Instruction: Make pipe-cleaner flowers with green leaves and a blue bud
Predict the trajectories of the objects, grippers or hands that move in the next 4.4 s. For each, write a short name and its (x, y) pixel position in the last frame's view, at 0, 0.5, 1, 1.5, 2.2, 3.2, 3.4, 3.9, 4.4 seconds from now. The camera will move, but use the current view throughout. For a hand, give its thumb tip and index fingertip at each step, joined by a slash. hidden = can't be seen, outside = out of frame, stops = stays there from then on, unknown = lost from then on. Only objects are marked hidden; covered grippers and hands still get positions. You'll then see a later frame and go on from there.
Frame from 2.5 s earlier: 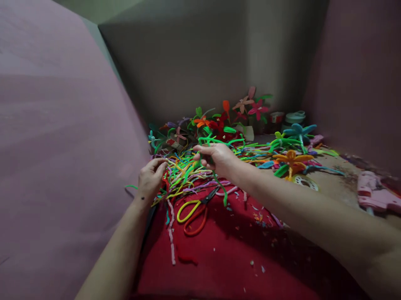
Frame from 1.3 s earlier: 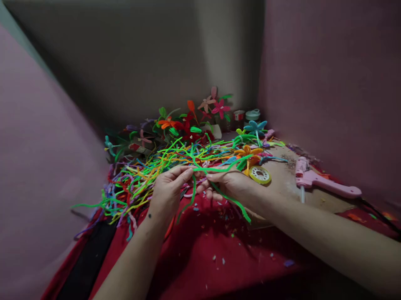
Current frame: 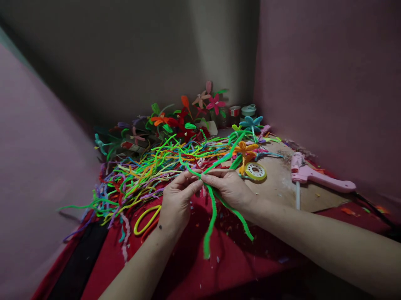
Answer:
green pipe-cleaner bunch: (202, 177) (202, 180) (201, 183) (202, 180) (202, 182) (202, 184) (203, 187) (202, 187) (200, 192)
left hand: (204, 183)/(202, 174) (202, 184)/(201, 181) (201, 185)/(201, 185) (204, 186)/(202, 180) (195, 193)/(202, 186) (198, 188)/(203, 184) (197, 191)/(207, 187) (194, 192)/(203, 182) (192, 191)/(197, 185)
right hand: (199, 178)/(200, 182) (201, 182)/(205, 186) (204, 185)/(202, 189) (202, 179)/(198, 178) (200, 183)/(205, 186) (203, 185)/(206, 190) (204, 186)/(205, 190) (200, 195)/(201, 188) (202, 197)/(210, 203)

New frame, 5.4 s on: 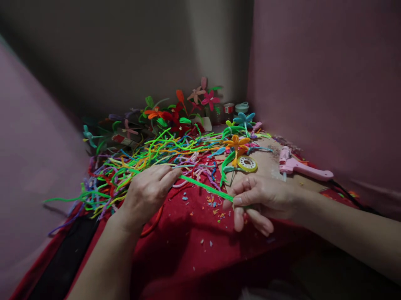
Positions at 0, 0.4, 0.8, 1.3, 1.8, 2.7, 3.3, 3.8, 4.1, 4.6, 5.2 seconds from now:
green pipe-cleaner bunch: (204, 187) (206, 198) (211, 194) (221, 180) (208, 186) (209, 199) (211, 182) (210, 186) (194, 181) (183, 176) (196, 179)
left hand: (176, 179)/(184, 174) (186, 190)/(195, 183) (195, 193)/(201, 185) (137, 157)/(130, 145) (197, 172)/(187, 185) (166, 159)/(159, 164) (203, 178)/(203, 176) (202, 175)/(199, 186) (193, 171)/(189, 181) (181, 168)/(178, 177) (197, 174)/(189, 183)
right hand: (234, 203)/(227, 212) (232, 199)/(212, 203) (204, 194)/(210, 196) (210, 178)/(216, 179) (200, 184)/(207, 188) (201, 198)/(209, 198) (202, 184)/(210, 190) (202, 185)/(209, 191) (200, 192)/(204, 197) (201, 198)/(203, 202) (197, 187)/(197, 192)

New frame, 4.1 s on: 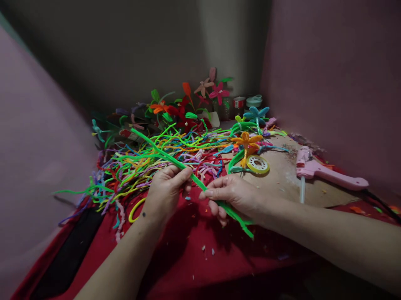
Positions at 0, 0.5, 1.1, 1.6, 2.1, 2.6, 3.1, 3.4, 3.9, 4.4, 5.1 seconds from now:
green pipe-cleaner bunch: (197, 182) (185, 176) (198, 179) (204, 180) (205, 178) (209, 180) (209, 191) (208, 191) (204, 180) (202, 190) (201, 186)
left hand: (196, 171)/(192, 181) (184, 166)/(180, 176) (201, 174)/(191, 184) (201, 172)/(195, 185) (200, 176)/(199, 189) (198, 184)/(207, 182) (202, 193)/(207, 195) (205, 193)/(201, 203) (194, 184)/(193, 179) (204, 190)/(205, 196) (197, 183)/(191, 193)
right hand: (203, 195)/(207, 201) (204, 201)/(206, 206) (200, 189)/(199, 195) (206, 184)/(206, 189) (210, 183)/(209, 186) (212, 183)/(215, 187) (213, 194)/(218, 195) (215, 196)/(222, 206) (211, 181)/(215, 195) (211, 196)/(217, 207) (206, 193)/(213, 207)

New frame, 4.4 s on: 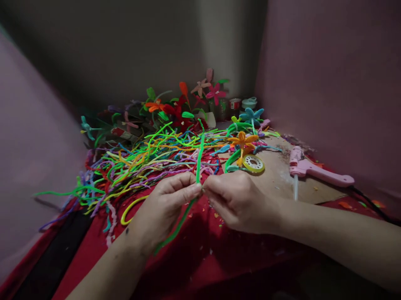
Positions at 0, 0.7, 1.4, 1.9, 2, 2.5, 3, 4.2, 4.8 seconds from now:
green pipe-cleaner bunch: (200, 187) (199, 184) (191, 187) (188, 193) (189, 193) (205, 208) (211, 210) (209, 203) (213, 204)
left hand: (203, 188)/(203, 194) (195, 181)/(188, 191) (186, 183)/(174, 194) (185, 191)/(176, 198) (186, 191)/(178, 198) (195, 199)/(190, 208) (191, 191)/(189, 200) (191, 177)/(193, 182) (199, 174)/(196, 188)
right hand: (210, 194)/(216, 205) (203, 191)/(212, 206) (212, 208)/(199, 210) (218, 216)/(206, 227) (215, 218)/(204, 226) (204, 191)/(203, 196) (197, 193)/(204, 203) (196, 191)/(197, 194) (199, 196)/(200, 201)

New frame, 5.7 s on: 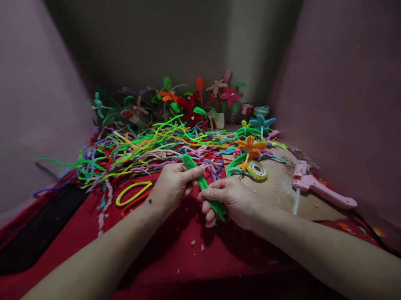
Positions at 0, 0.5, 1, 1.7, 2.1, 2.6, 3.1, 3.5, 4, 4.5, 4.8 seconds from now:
green pipe-cleaner bunch: (204, 187) (203, 184) (206, 181) (204, 178) (202, 174) (204, 178) (165, 182) (203, 175) (204, 175) (208, 183) (207, 173)
left hand: (207, 169)/(196, 184) (202, 165)/(190, 176) (213, 179)/(206, 188) (206, 171)/(193, 186) (199, 162)/(189, 172) (207, 187)/(217, 182) (205, 190)/(205, 197) (199, 176)/(200, 181) (201, 178)/(202, 180) (208, 187)/(210, 193) (203, 178)/(208, 180)
right hand: (202, 193)/(201, 200) (203, 194)/(202, 200) (206, 190)/(207, 195) (205, 188)/(204, 196) (206, 187)/(206, 197) (209, 189)/(214, 196) (210, 195)/(215, 204) (217, 158)/(215, 176) (210, 176)/(216, 181) (217, 180)/(214, 184) (212, 181)/(220, 181)

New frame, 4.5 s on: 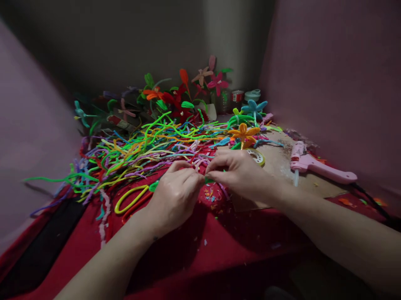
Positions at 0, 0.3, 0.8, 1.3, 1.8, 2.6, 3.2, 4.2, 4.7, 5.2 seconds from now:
green pipe-cleaner bunch: (202, 179) (198, 169) (200, 178) (152, 180) (188, 158) (192, 163) stops
left hand: (201, 183)/(205, 189) (195, 175)/(199, 176) (194, 181)/(197, 189) (194, 183)/(201, 186) (201, 165)/(193, 179) (184, 146)/(181, 153) (182, 149)/(179, 152) (200, 163)/(193, 171) (200, 170)/(197, 174) (202, 167)/(196, 171)
right hand: (211, 175)/(208, 179) (205, 176)/(213, 175) (209, 176)/(206, 183) (207, 186)/(210, 200) (203, 176)/(207, 191) (199, 177)/(203, 186) (200, 180)/(204, 188) (201, 180)/(205, 188) stops

